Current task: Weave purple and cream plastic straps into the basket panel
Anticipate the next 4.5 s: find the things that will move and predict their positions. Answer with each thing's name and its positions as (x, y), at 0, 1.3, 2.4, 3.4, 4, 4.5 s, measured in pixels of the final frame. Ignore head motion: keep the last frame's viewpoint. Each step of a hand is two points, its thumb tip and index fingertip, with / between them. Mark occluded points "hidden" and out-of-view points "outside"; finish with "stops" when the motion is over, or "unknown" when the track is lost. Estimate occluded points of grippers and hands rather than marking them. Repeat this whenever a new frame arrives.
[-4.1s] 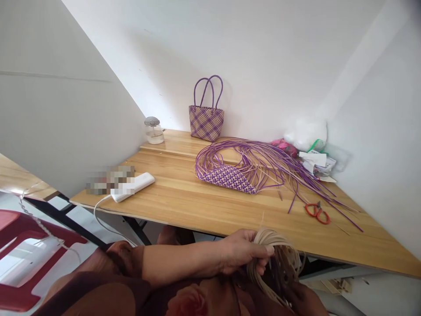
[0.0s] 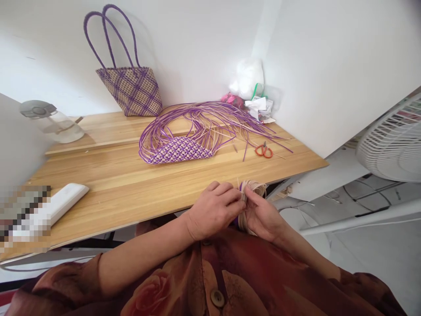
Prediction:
bundle of purple and cream plastic straps: (249, 200) (258, 192) (260, 192) (257, 199) (259, 193) (261, 188)
left hand: (242, 211)/(245, 206) (249, 192)/(263, 194) (267, 198)/(255, 201) (269, 202)/(257, 206) (265, 194)/(253, 199) (268, 187)/(259, 195)
right hand: (242, 185)/(236, 187) (256, 177)/(249, 179) (284, 173)/(283, 177) (260, 192)/(264, 199) (336, 154)/(331, 159) (264, 191)/(255, 200)

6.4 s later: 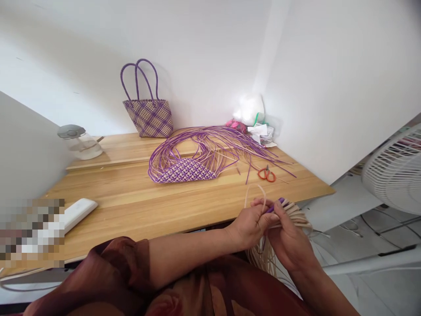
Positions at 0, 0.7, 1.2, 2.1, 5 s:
bundle of purple and cream plastic straps: (278, 215) (295, 218) (281, 225) (262, 224) (229, 204)
purple and cream woven basket panel: (185, 170) (185, 170) (185, 170) (185, 170) (204, 188)
left hand: (278, 214)/(280, 217) (247, 196)/(255, 206) (231, 202)/(230, 206) (258, 233)/(257, 207) (202, 172)/(207, 168)
right hand: (275, 202)/(262, 199) (307, 191)/(301, 199) (290, 191)/(289, 200) (250, 215)/(243, 214) (206, 212)/(206, 203)

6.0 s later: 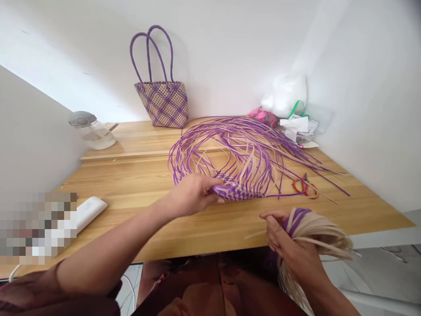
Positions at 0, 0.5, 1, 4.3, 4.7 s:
bundle of purple and cream plastic straps: (290, 226) (310, 220) (301, 208) hidden hidden
purple and cream woven basket panel: (230, 187) (256, 171) (197, 183) (152, 145) (158, 149)
left hand: (223, 197)/(222, 196) (246, 130)/(244, 126) (160, 161)/(162, 160) (128, 131)/(128, 134) (136, 132)/(138, 138)

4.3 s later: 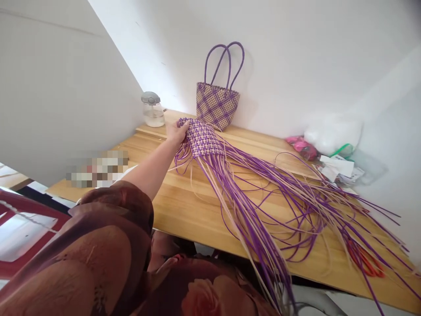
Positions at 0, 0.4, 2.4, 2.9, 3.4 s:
bundle of purple and cream plastic straps: hidden hidden (337, 227) (321, 231) (306, 236)
purple and cream woven basket panel: (203, 139) (212, 144) (280, 160) (318, 175) (233, 179)
left hand: (190, 121)/(188, 123) (201, 125)/(200, 130) (191, 146)/(200, 144) (161, 86)/(160, 88) (154, 111)/(147, 110)

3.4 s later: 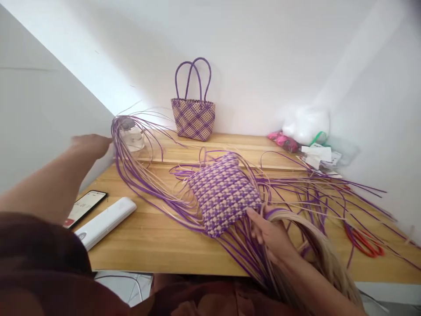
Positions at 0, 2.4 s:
bundle of purple and cream plastic straps: (306, 241) outside
purple and cream woven basket panel: (224, 193) (225, 227)
left hand: (128, 138)/(121, 138) (227, 185)/(222, 188)
right hand: (250, 208)/(257, 215) outside/(408, 223)

